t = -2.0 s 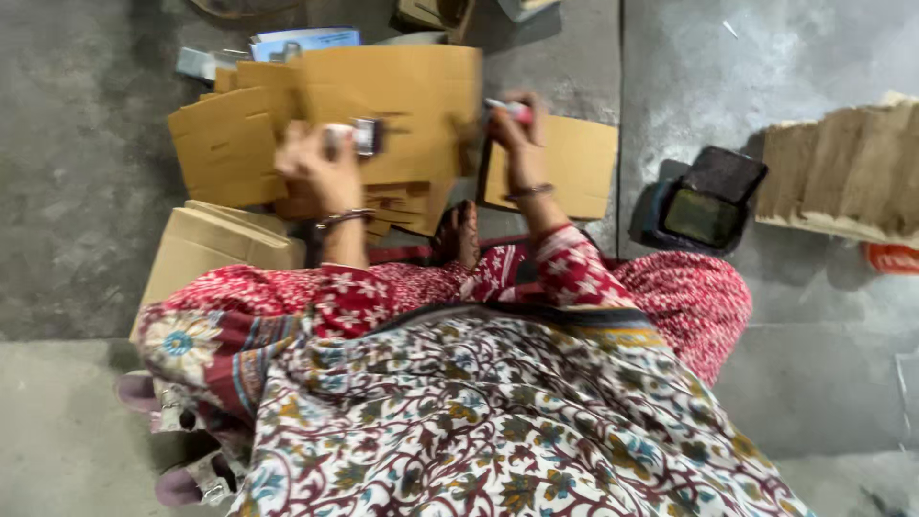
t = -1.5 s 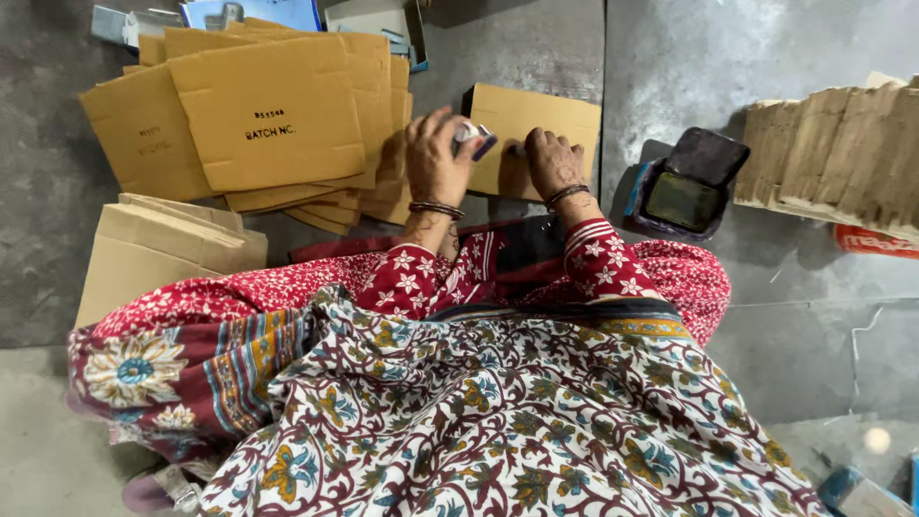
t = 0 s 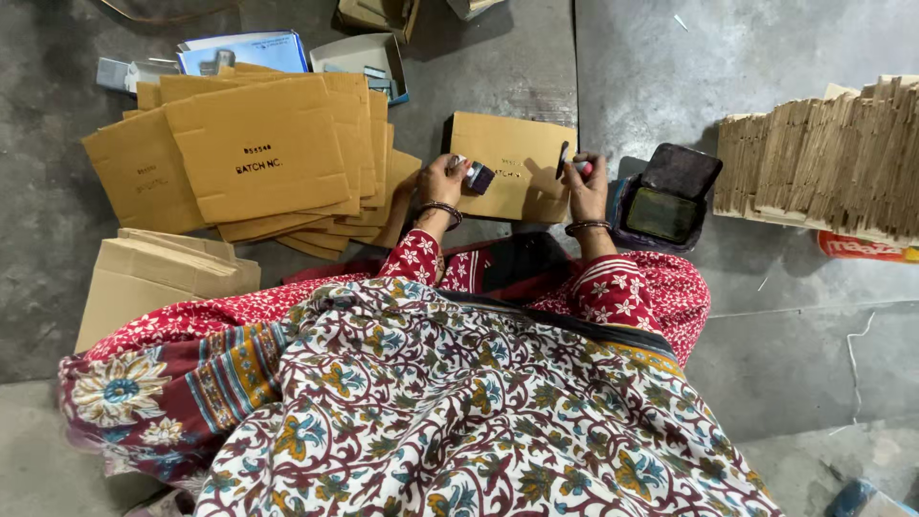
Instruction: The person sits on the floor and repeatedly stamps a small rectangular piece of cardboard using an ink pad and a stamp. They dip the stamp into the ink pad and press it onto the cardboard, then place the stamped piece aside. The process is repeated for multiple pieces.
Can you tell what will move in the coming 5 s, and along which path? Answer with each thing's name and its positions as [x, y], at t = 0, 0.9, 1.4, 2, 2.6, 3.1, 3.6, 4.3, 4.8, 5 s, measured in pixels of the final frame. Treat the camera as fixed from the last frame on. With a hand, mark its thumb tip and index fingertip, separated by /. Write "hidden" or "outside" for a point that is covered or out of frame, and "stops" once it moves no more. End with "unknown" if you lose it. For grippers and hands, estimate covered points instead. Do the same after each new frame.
white-handled rubber stamp: [471, 174] [499, 179] [287, 138] [471, 159] [444, 141] [472, 213] [487, 204] [476, 182] [546, 73] [514, 91]
pink-handled rubber stamp: [573, 165] [608, 164] [445, 90] [512, 171] [526, 161] [554, 202] [558, 204] [575, 195] [679, 117] [671, 133]
tan cardboard piece: [511, 168] [536, 171] [323, 120] [269, 137] stops
tan cardboard piece: hidden hidden [513, 165] [513, 165] [513, 165] [513, 165] [532, 169] [524, 147] [611, 50] [610, 50]
left hand: [473, 155]/[460, 154] [506, 159]/[493, 159] [277, 132]/[262, 132] [478, 163]/[464, 143] [448, 144]/[437, 126] [476, 192]/[466, 171] [482, 184]/[473, 175] [466, 168]/[461, 153] [538, 58]/[520, 20] [518, 79]/[512, 52]
right hand: [566, 157]/[577, 150] [598, 150]/[611, 144] [438, 95]/[446, 83] [524, 176]/[523, 168] [535, 159]/[538, 151] [554, 194]/[564, 172] [554, 196]/[585, 169] [581, 191]/[584, 164] [694, 115]/[707, 84] [687, 132]/[695, 116]

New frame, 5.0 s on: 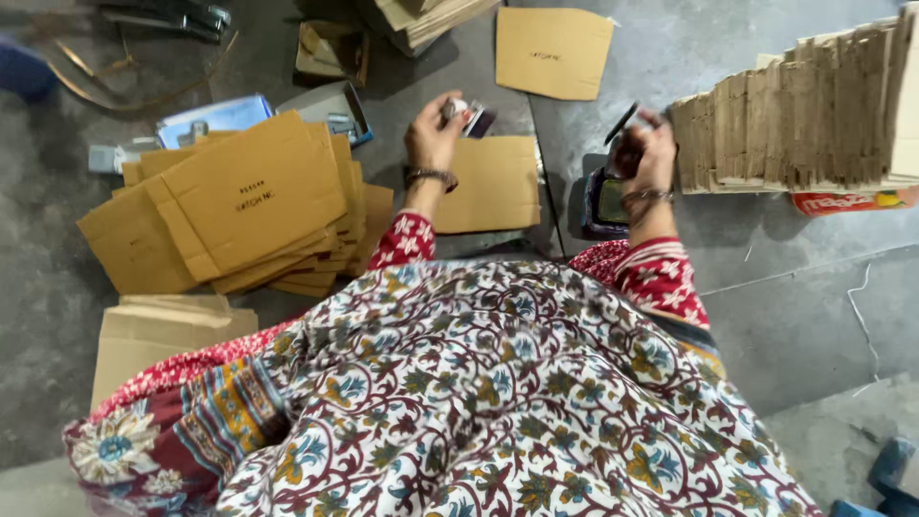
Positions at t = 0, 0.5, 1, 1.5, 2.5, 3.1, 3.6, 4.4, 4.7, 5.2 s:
white-handled rubber stamp: [468, 116] [417, 179] [447, 166] [487, 181] [453, 197] [260, 190] [431, 187] [490, 181] [452, 160] [453, 199]
pink-handled rubber stamp: [626, 129] [482, 194] [490, 184] [550, 186] [548, 175] [418, 136] [480, 195] [554, 189] [548, 187] [541, 182]
tan cardboard piece: [482, 184] [482, 184] [482, 184] [482, 184] [481, 183] [285, 173] [255, 198] stops
left hand: [469, 105]/[459, 82] [422, 183]/[409, 168] [453, 176]/[443, 155] [479, 181]/[491, 164] [447, 185]/[432, 180] [265, 185]/[237, 188] [437, 190]/[419, 176] [494, 183]/[496, 164] [455, 150]/[442, 140] [448, 181]/[435, 179]
right hand: [639, 125]/[645, 109] [492, 189]/[493, 183] [497, 178]/[500, 174] [545, 190]/[560, 185] [543, 173]/[550, 166] [417, 141]/[422, 132] [493, 192]/[493, 185] [550, 190]/[562, 183] [536, 179]/[546, 174] [534, 178]/[543, 170]

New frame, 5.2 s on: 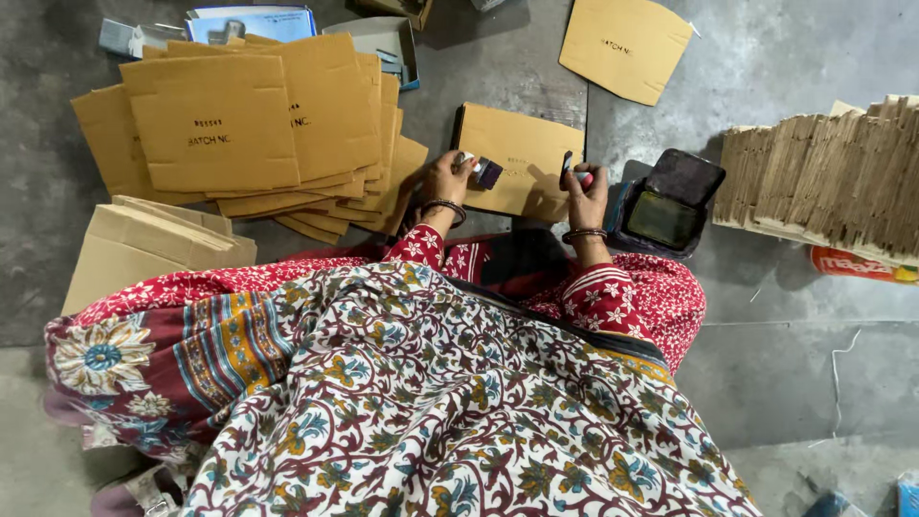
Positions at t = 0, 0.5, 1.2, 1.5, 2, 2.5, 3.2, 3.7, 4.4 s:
white-handled rubber stamp: [480, 169] [415, 134] [450, 154] [474, 147] [525, 162] [484, 179] [480, 172] [479, 168] [485, 167]
pink-handled rubber stamp: [574, 174] [531, 134] [507, 177] [506, 169] [578, 186] [568, 175] [570, 178] [569, 177] [599, 176]
tan cardboard piece: [518, 164] [454, 114] [189, 137] stops
left hand: [480, 150]/[466, 145] [405, 125]/[384, 119] [455, 158]/[441, 135] [482, 151]/[474, 125] [526, 157]/[537, 144] [484, 162]/[481, 160] [478, 157]/[468, 155] [481, 149]/[471, 145] [485, 150]/[470, 150]
right hand: [568, 168]/[579, 162] [522, 132]/[533, 126] [511, 177]/[520, 168] [512, 160]/[516, 153] [569, 184]/[587, 181] [560, 164]/[570, 159] [562, 172]/[574, 167] [562, 171]/[573, 165] [598, 171]/[608, 169]

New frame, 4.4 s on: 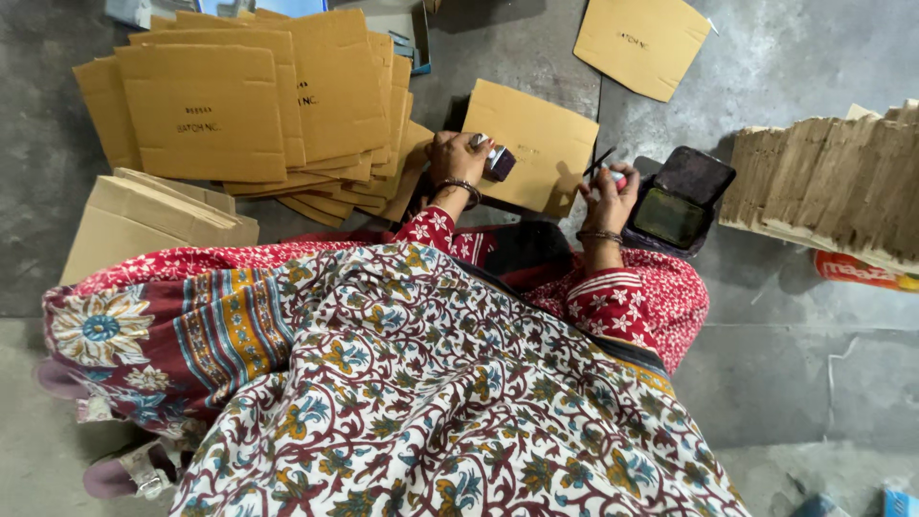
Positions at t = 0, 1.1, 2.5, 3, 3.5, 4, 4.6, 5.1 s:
white-handled rubber stamp: [492, 157] [479, 142] [496, 155] [499, 159] [349, 63] [420, 158] [500, 265] [504, 262]
pink-handled rubber stamp: [607, 171] [531, 162] [587, 170] [601, 168] [521, 71] [642, 208] hidden hidden
tan cardboard piece: [527, 148] [373, 76] stops
tan cardboard piece: hidden [528, 151] [528, 151] [534, 153] [355, 56] [260, 100] stops
left hand: [494, 140]/[478, 139] [489, 146]/[473, 130] [500, 134]/[490, 123] [502, 145]/[491, 136] [369, 77]/[352, 58] [597, 250]/[635, 207] [500, 277]/[514, 239] [504, 272]/[517, 237]
right hand: [607, 166]/[617, 164] [536, 165]/[545, 155] [579, 159]/[590, 155] [596, 157]/[607, 155] [521, 84]/[532, 78] [627, 199]/[667, 177] outside outside

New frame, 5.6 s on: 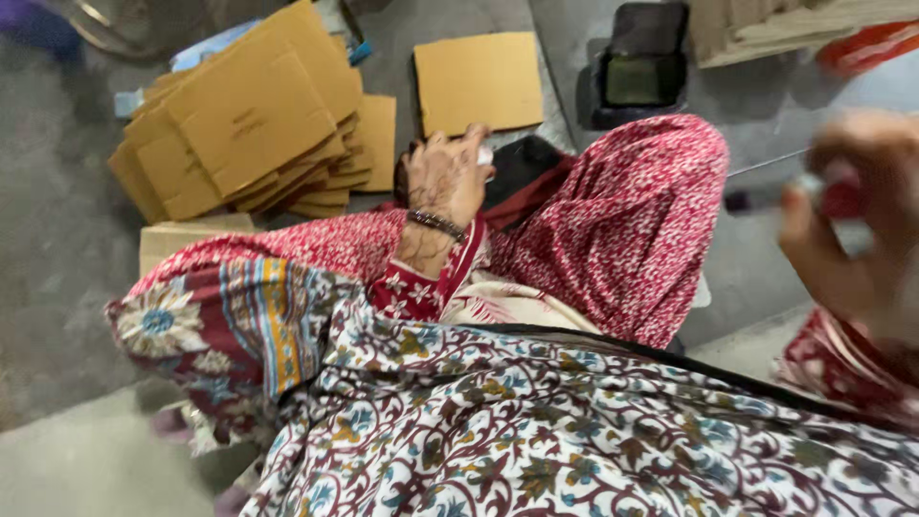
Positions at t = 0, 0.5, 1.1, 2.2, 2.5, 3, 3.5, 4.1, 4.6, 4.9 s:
white-handled rubber stamp: [484, 155] [490, 148] [554, 108] [479, 74] [428, 112] [454, 98] [501, 99] [474, 114] [470, 118] [482, 115]
pink-handled rubber stamp: [804, 198] [665, 80] [641, 95] [592, 81] [494, 112] [487, 111] [569, 104] [561, 84] [569, 78] [587, 72]
tan cardboard piece: [478, 83] [478, 83] [478, 83] [478, 83] [478, 83] [478, 83] [478, 83] [488, 88] [492, 90] [500, 83]
left hand: [490, 171]/[484, 134] [499, 159]/[491, 126] [559, 115]/[555, 94] [482, 80]/[466, 61] [436, 116]/[418, 99] [459, 104]/[445, 82] [499, 97]/[505, 85] [459, 98]/[449, 102] [462, 104]/[448, 107] [477, 106]/[463, 107]
right hand: [755, 199]/[795, 146] [659, 84]/[666, 67] [647, 94]/[653, 82] [581, 84]/[596, 74] [500, 109]/[502, 101] [496, 105]/[492, 88] [563, 104]/[572, 100] [556, 82]/[561, 72] [569, 74]/[575, 66] [590, 69]/[597, 62]

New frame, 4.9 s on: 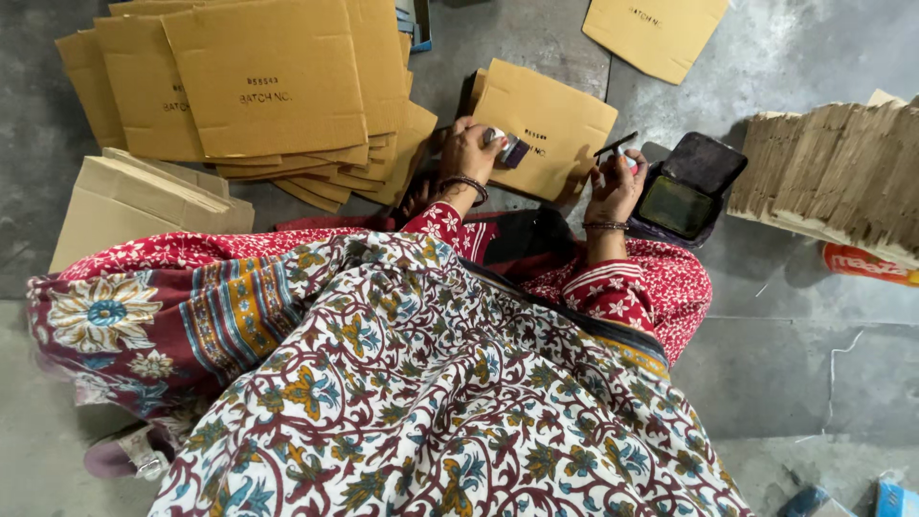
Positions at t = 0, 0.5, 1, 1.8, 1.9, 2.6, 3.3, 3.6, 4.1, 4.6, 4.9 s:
white-handled rubber stamp: [507, 146] [379, 79] [400, 84] [501, 115] [520, 119] [503, 121] [492, 144] [490, 145] [493, 134] [393, 86] [489, 126]
pink-handled rubber stamp: [622, 154] [550, 45] [570, 105] [538, 136] [577, 143] [593, 157] [589, 154] [587, 153] [613, 136] [553, 74] [535, 141]
tan cardboard piece: [540, 131] [416, 54] [307, 88] stops
tan cardboard piece: hidden [524, 138] [524, 138] [524, 138] [524, 138] [524, 138] [525, 135] [523, 134] [530, 118] [288, 54] [281, 65]
left hand: [506, 137]/[492, 129] [365, 83]/[342, 73] [397, 89]/[371, 74] [509, 121]/[503, 94] [527, 125]/[526, 95] [496, 94]/[492, 89] [497, 117]/[483, 110] [501, 120]/[484, 117] [497, 120]/[480, 113] [393, 72]/[364, 70] [499, 128]/[482, 112]
right hand: [627, 153]/[635, 148] [554, 54]/[560, 42] [556, 100]/[568, 92] [542, 141]/[550, 135] [571, 146]/[583, 142] [589, 148]/[596, 146] [584, 146]/[593, 142] [583, 144]/[592, 140] [618, 136]/[624, 131] [546, 72]/[553, 65] [539, 143]/[548, 132]

